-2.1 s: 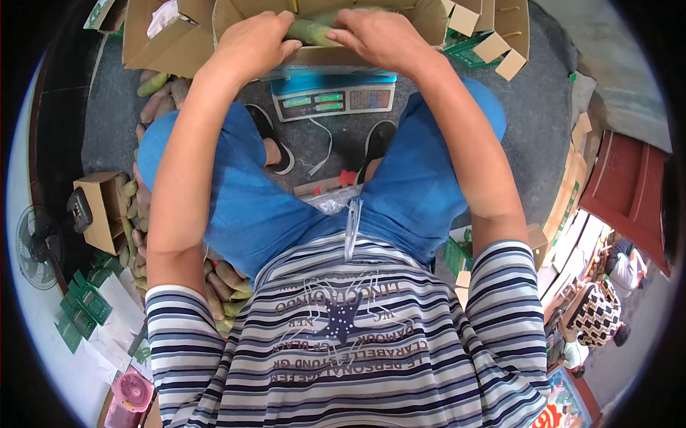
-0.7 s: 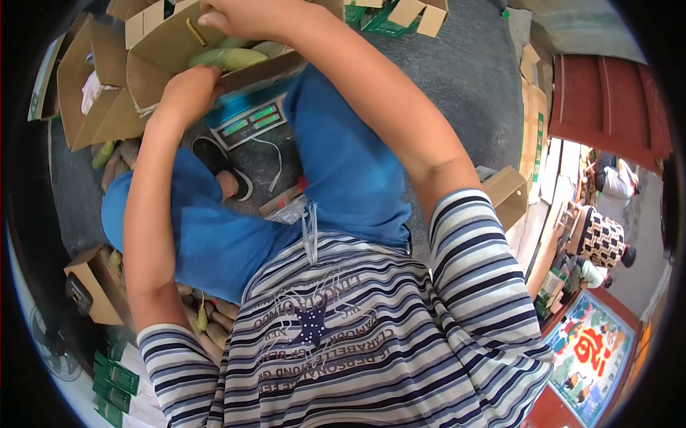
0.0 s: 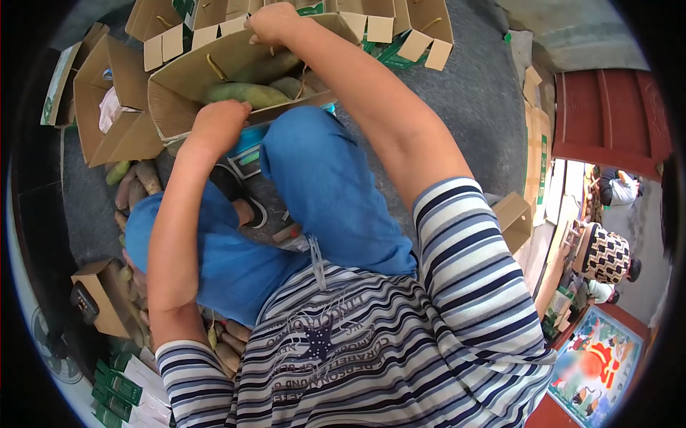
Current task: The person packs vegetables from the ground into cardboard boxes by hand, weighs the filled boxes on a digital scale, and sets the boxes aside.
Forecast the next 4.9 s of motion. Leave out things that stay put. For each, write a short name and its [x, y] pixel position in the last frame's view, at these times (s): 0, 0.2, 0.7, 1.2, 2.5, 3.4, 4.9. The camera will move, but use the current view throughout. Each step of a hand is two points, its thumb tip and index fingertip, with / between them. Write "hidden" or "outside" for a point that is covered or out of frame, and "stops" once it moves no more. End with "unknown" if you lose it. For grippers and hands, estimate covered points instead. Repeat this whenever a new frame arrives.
green and brown cardboard box with yellow handles: [252, 77] [256, 79] [460, 166] [492, 194] [495, 193] [495, 193] hidden
green and brown cardboard box with yellow handles: [416, 32] [416, 32] [416, 32] [416, 32] [427, 41] [443, 122] [210, 73]
left hand: [242, 122]/[240, 117] [258, 118]/[252, 114] [456, 171]/[460, 167] [293, 121]/[299, 98] [257, 140]/[251, 123] [258, 148]/[250, 133] [174, 219]/[157, 202]
right hand: [251, 43]/[255, 32] [270, 43]/[270, 33] [476, 174]/[474, 176] [515, 213]/[517, 216] [434, 83]/[439, 81] [433, 139]/[440, 138] [280, 78]/[270, 66]

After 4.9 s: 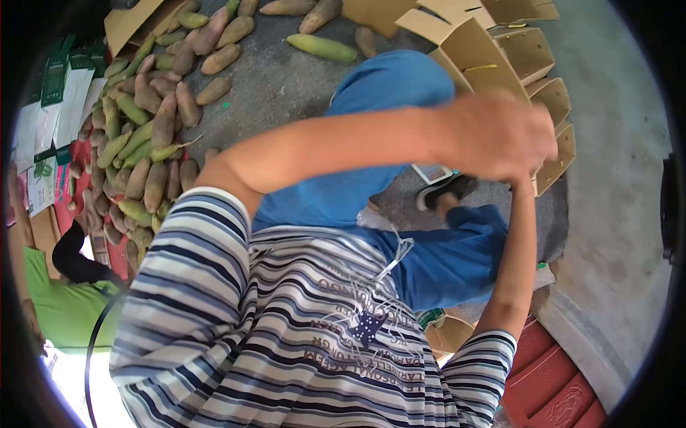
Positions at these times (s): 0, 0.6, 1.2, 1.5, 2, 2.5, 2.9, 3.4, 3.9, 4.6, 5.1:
green and brown cardboard box with yellow handles: [480, 75] [463, 102] [489, 97] [493, 104] [479, 95] [455, 83] [448, 78] [498, 90] [514, 122] [497, 101] [478, 92]
short brown sweet potato: hidden [238, 190] [258, 145] hidden hidden hidden hidden hidden hidden hidden hidden
large reddish-brown sweet potato: [164, 121] [164, 121] [164, 121] [164, 121] [164, 121] [164, 117] [176, 121] [252, 107] [520, 94] [478, 108] [478, 108]
left hand: [528, 168]/[544, 159] [227, 184]/[219, 172] [265, 142]/[250, 132] [430, 10]/outside [468, 80]/[465, 48] [167, 134]/[142, 133] [191, 126]/[179, 141] [251, 106]/[254, 116] [528, 99]/[519, 77] [169, 185]/[156, 171] [173, 192]/[152, 192]
right hand: [493, 138]/[496, 126] [490, 147]/[491, 135] [490, 149]/[493, 140] [488, 147]/[492, 137] [486, 147]/[488, 133] [488, 145]/[492, 133] [490, 147]/[492, 135] [490, 147]/[494, 140] [485, 147]/[490, 140] stops

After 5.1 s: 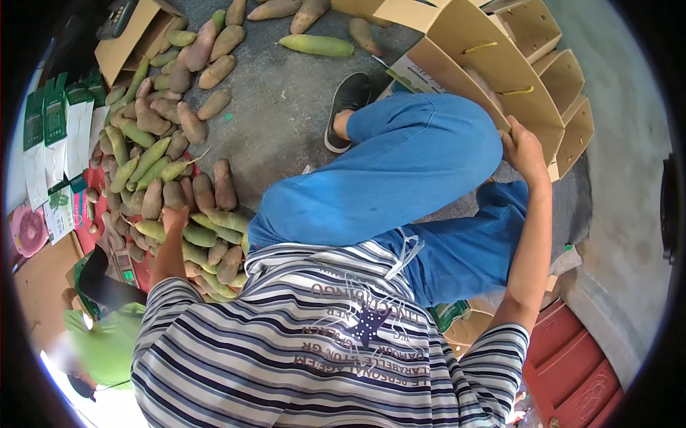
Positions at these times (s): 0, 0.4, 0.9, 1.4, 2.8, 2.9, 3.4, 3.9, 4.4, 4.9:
green and brown cardboard box with yellow handles: [477, 75] [479, 78] [508, 91] [476, 86] [499, 88] [491, 87] [477, 75] [472, 70] [482, 74] [501, 88]
plump tan-brown sweet potato: [174, 197] [220, 165] [504, 58] hidden hidden hidden hidden hidden hidden hidden
knobbly dark reddish sweet potato: [224, 184] [224, 184] [224, 184] [224, 184] [518, 51] [481, 64] [473, 67] stops
long dull green vegetable: [227, 219] [227, 219] [227, 219] [227, 219] hidden hidden [232, 202] [235, 198] [249, 154] [565, 67]
left hand: [186, 208]/[166, 210] [229, 167]/[223, 172] [479, 79]/[473, 30] [230, 142]/[221, 133] [499, 54]/[510, 11] [439, 58]/[442, 30] [232, 225]/[230, 209] [243, 206]/[246, 197] [251, 161]/[250, 147] [522, 57]/[528, 4]

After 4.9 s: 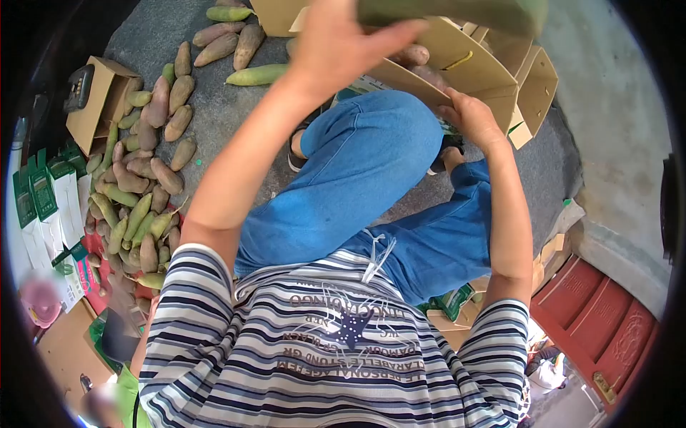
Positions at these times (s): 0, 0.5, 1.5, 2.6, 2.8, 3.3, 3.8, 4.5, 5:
green and brown cardboard box with yellow handles: [434, 64] [423, 61] [422, 61] [414, 68] [415, 66] [411, 72] stops
long dull green vegetable: [450, 13] hidden hidden [404, 70] stops
oval pinkish-brown sweet potato: [186, 235] [186, 235] [191, 234] [448, 83] stops
left hand: [414, 26]/outside [228, 194]/[226, 184] [206, 234]/[191, 247] [402, 133]/[400, 88] [392, 125]/[395, 74] [398, 106]/[407, 73] [401, 103]/[407, 72] [234, 76]/[227, 67] [259, 107]/[252, 91]
right hand: [445, 109]/[446, 95] [442, 107]/[441, 87] [449, 109]/[445, 91] [442, 110]/[450, 101] [448, 99]/[457, 91] [485, 118]/[492, 111] [481, 124]/[487, 113] [471, 119]/[477, 106] [453, 117]/[455, 90]

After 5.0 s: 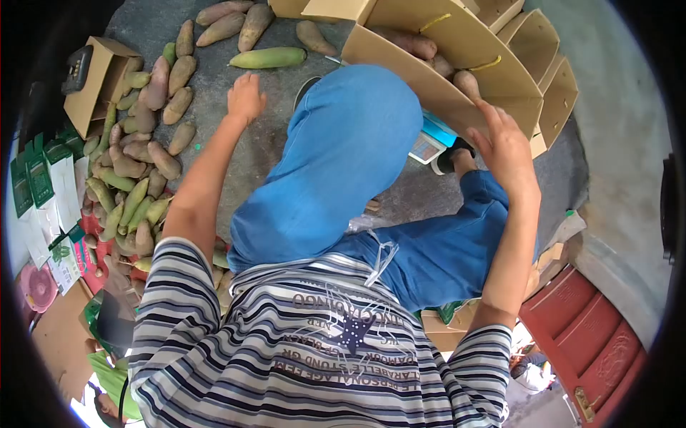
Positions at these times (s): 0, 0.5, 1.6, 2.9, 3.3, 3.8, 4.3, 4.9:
green and brown cardboard box with yellow handles: [442, 62] [442, 62] [442, 62] [430, 81] [423, 84] stops
long bright green vegetable: [268, 58] [266, 56] [267, 121] [501, 120] hidden hidden hidden hidden
left hand: [263, 94]/[256, 76] [282, 74]/[275, 47] [271, 121]/[264, 122] [534, 110]/[540, 82] [475, 115]/[482, 92] [475, 120]/[483, 96] [476, 123]/[485, 98] [472, 120]/[475, 98]
right hand: [476, 129]/[482, 100] [472, 130]/[476, 99] [473, 137]/[482, 101] [495, 137]/[506, 128] [486, 140]/[495, 134] [484, 141]/[495, 136] [482, 141]/[491, 136] [479, 138]/[488, 133]

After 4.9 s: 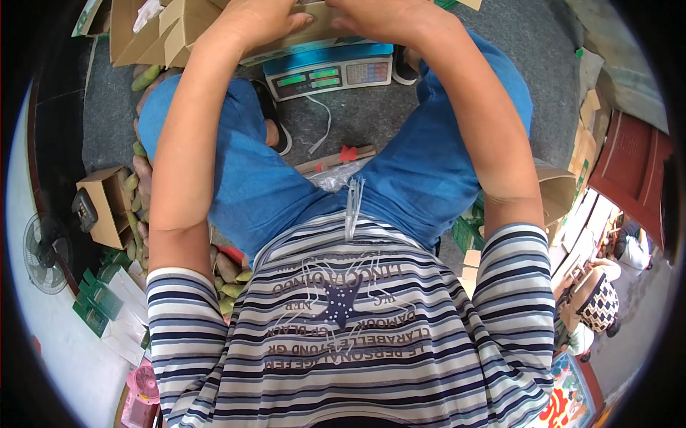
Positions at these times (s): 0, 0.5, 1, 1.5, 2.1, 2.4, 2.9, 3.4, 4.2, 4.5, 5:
green and brown cardboard box with yellow handles: [544, 196] [544, 196] [544, 196] [522, 195] [523, 193] [520, 194] [520, 194] [520, 194] [520, 194] [522, 196] [515, 212]
green and brown cardboard box with yellow handles: [311, 21] [314, 17] [305, 19] [302, 18] [298, 13] [298, 13] [300, 11] [299, 7] [299, 8] [297, 14] [301, 4]
green and brown cardboard box with open flaps: [467, 257] [467, 257] [467, 257] [467, 257] [467, 257] [507, 252] [499, 245] [494, 251] [490, 259] [484, 258] [484, 258]
left hand: [307, 18]/[295, 1] [307, 20]/[294, 7] [308, 19]/[293, 6] [298, 21]/outside [294, 23]/outside [303, 22]/outside [305, 23]/outside [304, 20]/[297, 3] [302, 21]/outside [305, 18]/[304, 3] [296, 25]/[290, 10]
right hand: [341, 22]/[352, 11] outside [551, 62]/[547, 49] [530, 190]/[538, 187] [508, 206]/[511, 205] [532, 237]/[535, 238] [498, 262]/[497, 265] [484, 272]/[477, 277] [538, 238]/[530, 243] [528, 222]/[521, 230] [516, 239]/[513, 241]

